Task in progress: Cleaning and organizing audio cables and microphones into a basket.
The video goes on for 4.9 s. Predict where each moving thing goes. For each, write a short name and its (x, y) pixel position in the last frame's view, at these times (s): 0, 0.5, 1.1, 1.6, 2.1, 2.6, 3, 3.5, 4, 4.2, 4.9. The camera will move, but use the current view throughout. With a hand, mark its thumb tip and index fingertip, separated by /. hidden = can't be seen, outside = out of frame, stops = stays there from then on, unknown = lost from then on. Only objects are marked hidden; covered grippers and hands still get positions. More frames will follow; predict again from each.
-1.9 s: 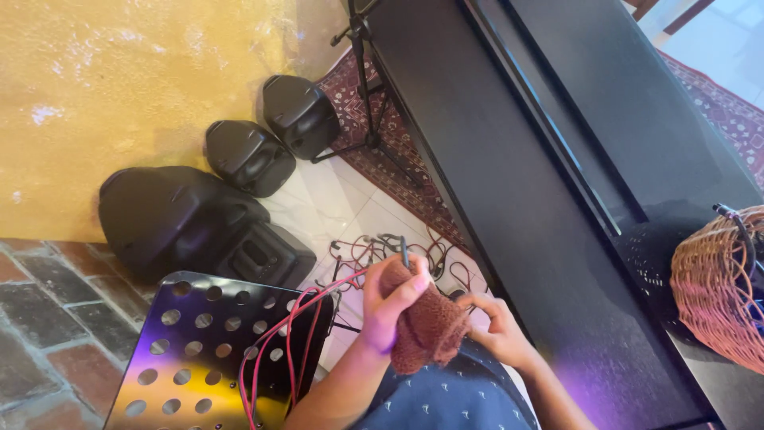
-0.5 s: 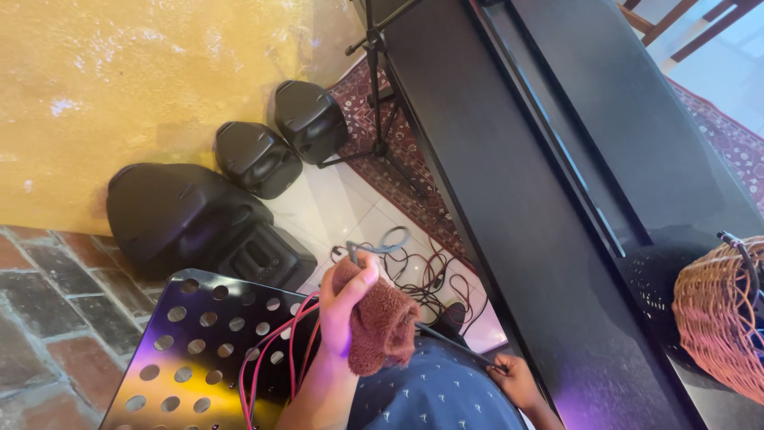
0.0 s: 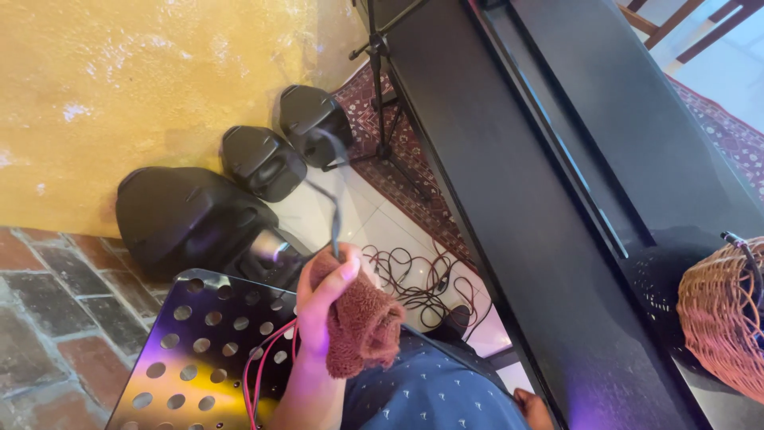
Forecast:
brown cloth: (361, 322) (384, 322) (424, 314) (404, 302) (392, 295) (368, 286) (442, 335) (482, 313) (353, 287) (331, 312) (284, 331)
short black cable with silver plugs: (338, 239) (351, 215) (402, 249) (443, 325) (445, 327) (434, 327) (483, 344) (457, 284) (484, 280) (471, 285) (430, 263)
left hand: (351, 264)/(356, 269) (377, 273)/(383, 265) (409, 262)/(412, 265) (391, 251)/(396, 258) (374, 248)/(385, 252) (343, 240)/(357, 242) (433, 300)/(430, 285) (486, 318)/(473, 284) (349, 277)/(332, 259) (340, 314)/(313, 292) (312, 375)/(289, 342)
right hand: (509, 400)/(521, 407) (502, 374)/(495, 349) (426, 357)/(416, 301) (444, 350)/(465, 345) (497, 369)/(518, 379) (517, 389)/(531, 397) (498, 366)/(504, 362) (463, 343)/(461, 278) (499, 303)/(484, 287) (479, 296)/(467, 289) (447, 277)/(434, 275)

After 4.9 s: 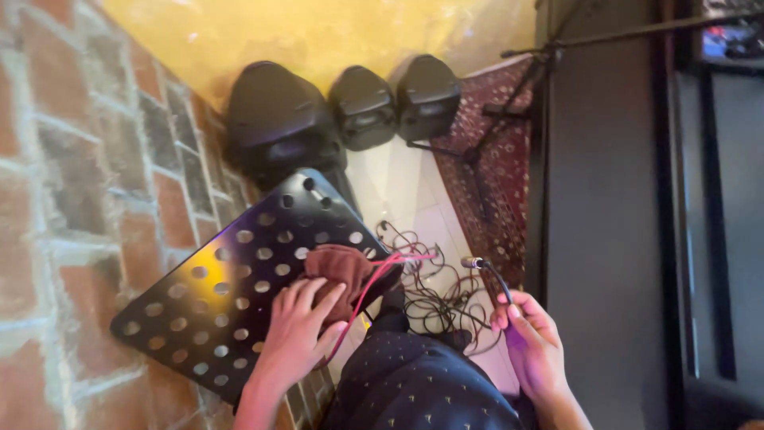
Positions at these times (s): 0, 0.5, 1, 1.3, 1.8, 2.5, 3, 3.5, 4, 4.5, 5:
brown cloth: (338, 275) (324, 275) (228, 276) (384, 388) (427, 386) (264, 366) (273, 362) (270, 374) (269, 367) (226, 411) (491, 356)
short black cable with silver plugs: (503, 287) (522, 308) (537, 306) (464, 315) (320, 366) (298, 302) (205, 327) (233, 327) (245, 311) (263, 310) (263, 310)
red cable: (376, 275) (376, 275) (376, 275) (376, 275) (376, 275) (376, 275) (376, 275) (333, 319) (366, 298) (380, 269) (380, 269)
left hand: (343, 327)/(338, 287) (338, 323)/(345, 276) (223, 292)/(210, 267) (392, 391)/(385, 316) (406, 349)/(425, 336) (209, 348)/(236, 326) (223, 352)/(244, 340) (237, 349)/(248, 341) (243, 342)/(238, 336) outside/(200, 368) (476, 350)/(481, 305)
right hand: (512, 308)/(501, 299) (523, 325)/(511, 311) (534, 316)/(524, 295) (464, 330)/(457, 304) (302, 344)/(315, 326) (390, 265)/(381, 257) (330, 251)/(316, 247) (330, 274)/(323, 268) (339, 273)/(332, 268) (443, 248)/(443, 242) (516, 372)/(509, 345)

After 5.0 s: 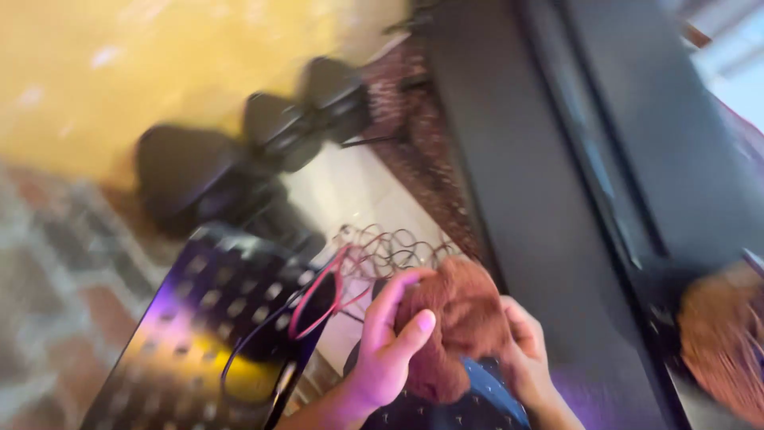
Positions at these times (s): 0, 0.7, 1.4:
brown cloth: (451, 322) (488, 293) (437, 269)
left hand: (434, 320)/(435, 277) (485, 297)/(486, 257) (433, 274)/(433, 240)
right hand: (489, 332)/(478, 309) outside (710, 391)/(743, 383)

